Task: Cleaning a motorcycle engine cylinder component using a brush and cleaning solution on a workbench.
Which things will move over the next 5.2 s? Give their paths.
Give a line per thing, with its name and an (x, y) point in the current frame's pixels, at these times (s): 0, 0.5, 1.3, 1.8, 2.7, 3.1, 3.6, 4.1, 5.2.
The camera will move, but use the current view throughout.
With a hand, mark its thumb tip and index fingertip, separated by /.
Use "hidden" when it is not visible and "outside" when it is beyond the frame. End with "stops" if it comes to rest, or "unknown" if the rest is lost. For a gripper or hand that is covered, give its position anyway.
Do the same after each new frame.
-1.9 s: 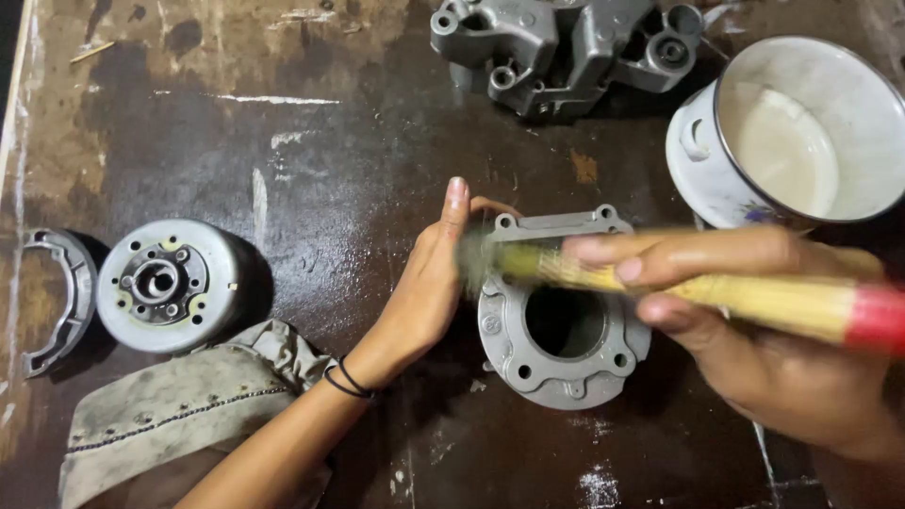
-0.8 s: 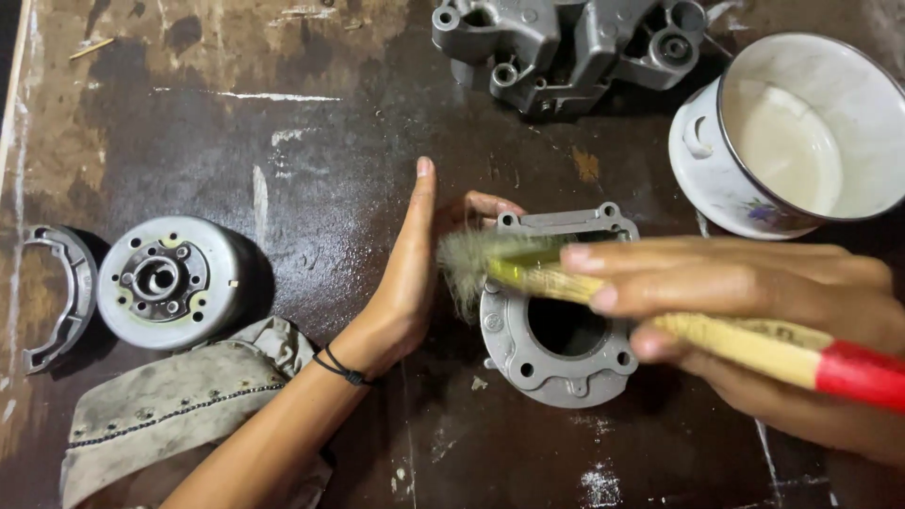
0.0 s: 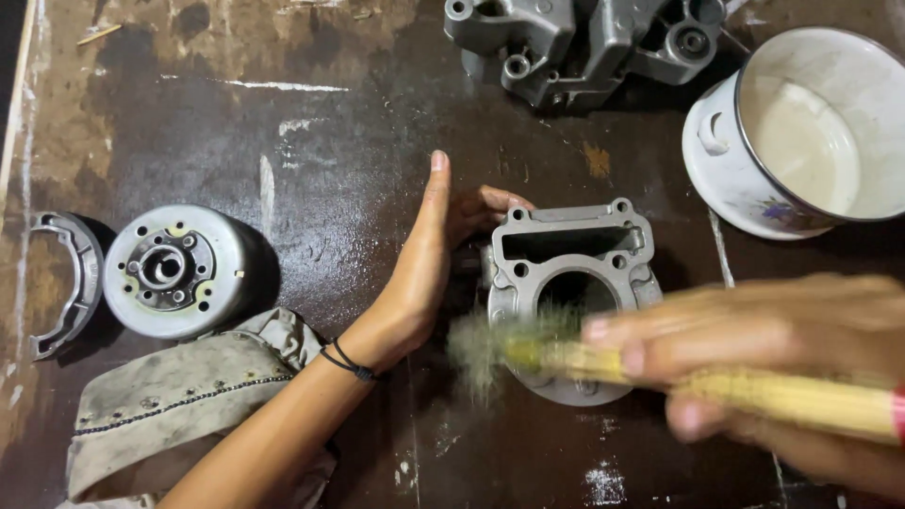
paintbrush with yellow and red handle: (686, 379) (681, 364) (686, 360) (684, 361) (679, 364) (682, 306) (681, 384) (690, 333) (692, 401)
right hand: (675, 429)/(640, 389) (667, 411)/(633, 367) (660, 410)/(635, 369) (665, 385)/(635, 348) (656, 395)/(631, 352) (666, 377)/(653, 337) (659, 387)/(627, 345) (684, 338)/(668, 298) (698, 438)/(661, 355)

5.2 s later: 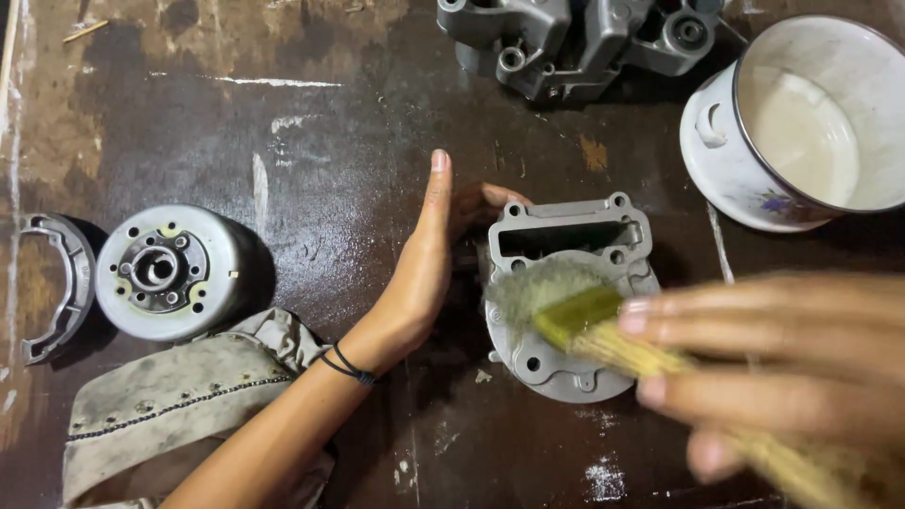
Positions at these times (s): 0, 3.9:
paintbrush with yellow and red handle: (693, 396) (808, 241)
right hand: (699, 434)/(661, 350) (863, 196)/(833, 189)

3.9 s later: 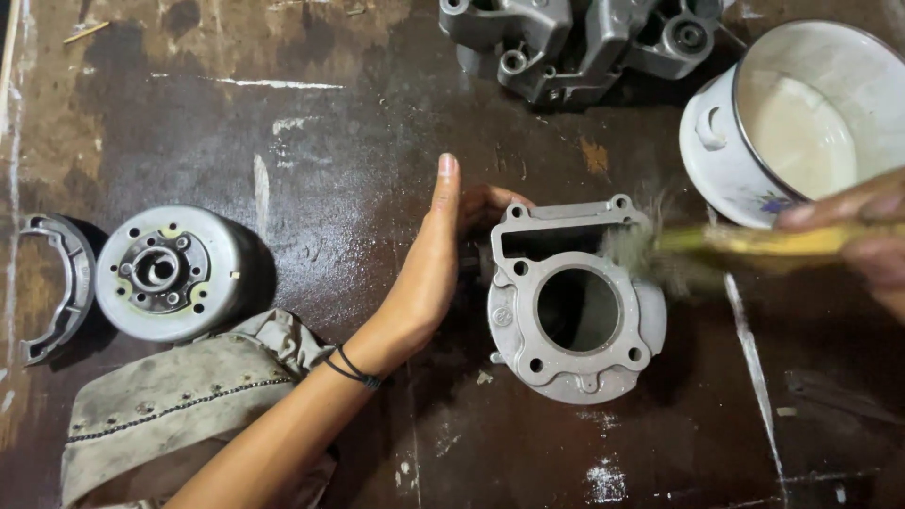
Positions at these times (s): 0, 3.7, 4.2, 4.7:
paintbrush with yellow and red handle: (806, 242) hidden hidden (806, 302)

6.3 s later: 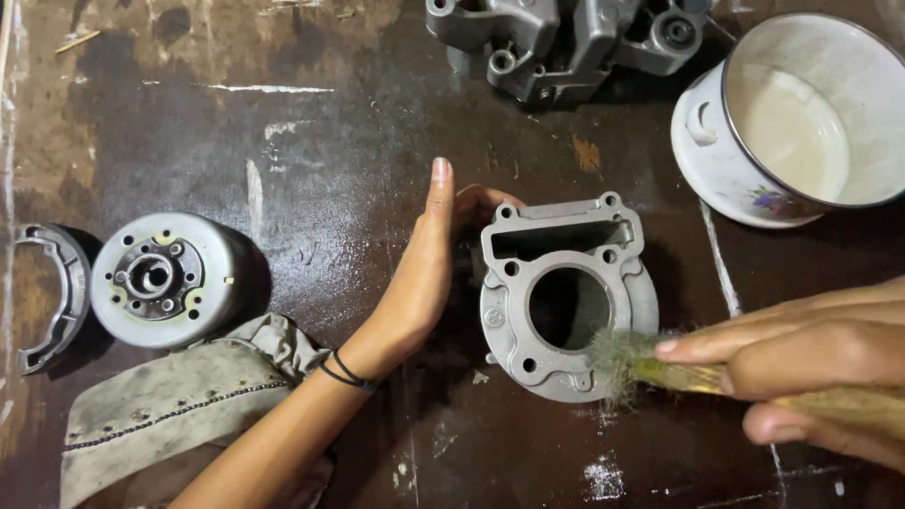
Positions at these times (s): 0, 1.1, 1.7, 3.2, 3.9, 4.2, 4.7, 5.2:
paintbrush with yellow and red handle: hidden (796, 232) (811, 209) (809, 291) (787, 360) (783, 339) (767, 358) (766, 360)

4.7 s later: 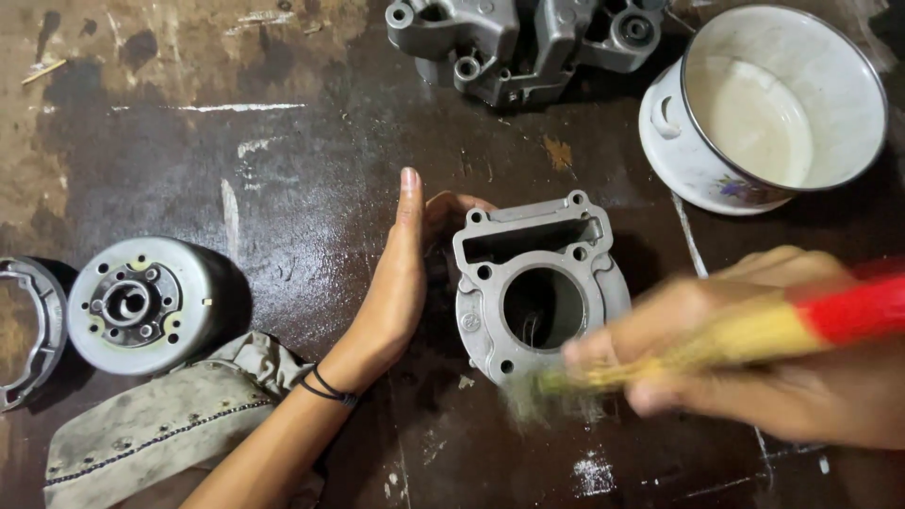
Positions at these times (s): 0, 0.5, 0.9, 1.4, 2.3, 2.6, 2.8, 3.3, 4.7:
paintbrush with yellow and red handle: (714, 346) (717, 347) (701, 312) (696, 287) (671, 415) (683, 395) (713, 420) (705, 424) (740, 397)
right hand: (651, 388)/(634, 347) (655, 349)/(647, 316) (650, 361)/(645, 318) (642, 353)/(627, 321) (619, 441)/(626, 390) (653, 404)/(646, 374) (633, 447)/(622, 419) (640, 455)/(619, 413) (685, 432)/(657, 391)

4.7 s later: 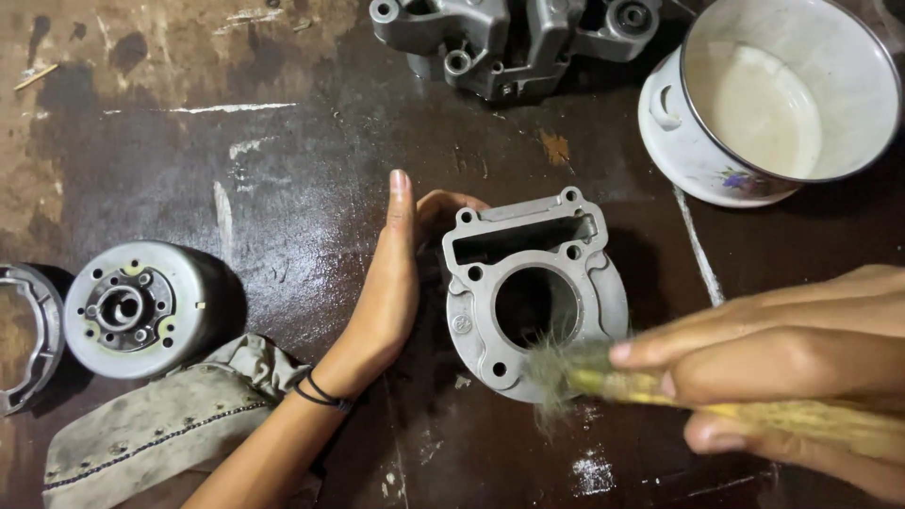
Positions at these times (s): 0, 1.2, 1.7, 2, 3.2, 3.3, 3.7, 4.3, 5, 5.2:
paintbrush with yellow and red handle: (735, 407) (744, 376) (747, 396) (739, 374) (736, 386) (730, 445) (733, 386) (703, 346) (712, 344) (715, 288)
left hand: (393, 175)/(487, 221) (296, 203)/(407, 140) (292, 231)/(375, 123) (283, 246)/(353, 119) (330, 256)/(361, 133) (328, 255)/(359, 135) (260, 199)/(362, 132) (360, 209)/(430, 152) (387, 242)/(440, 157) (391, 242)/(440, 157)
right hand: (676, 443)/(648, 399) (683, 413)/(663, 378) (692, 422)/(677, 387) (685, 410)/(679, 399) (688, 363)/(679, 336) (675, 384)/(665, 355) (671, 396)/(659, 367) (649, 408)/(639, 377) (667, 315)/(672, 288) (649, 329)/(650, 302)

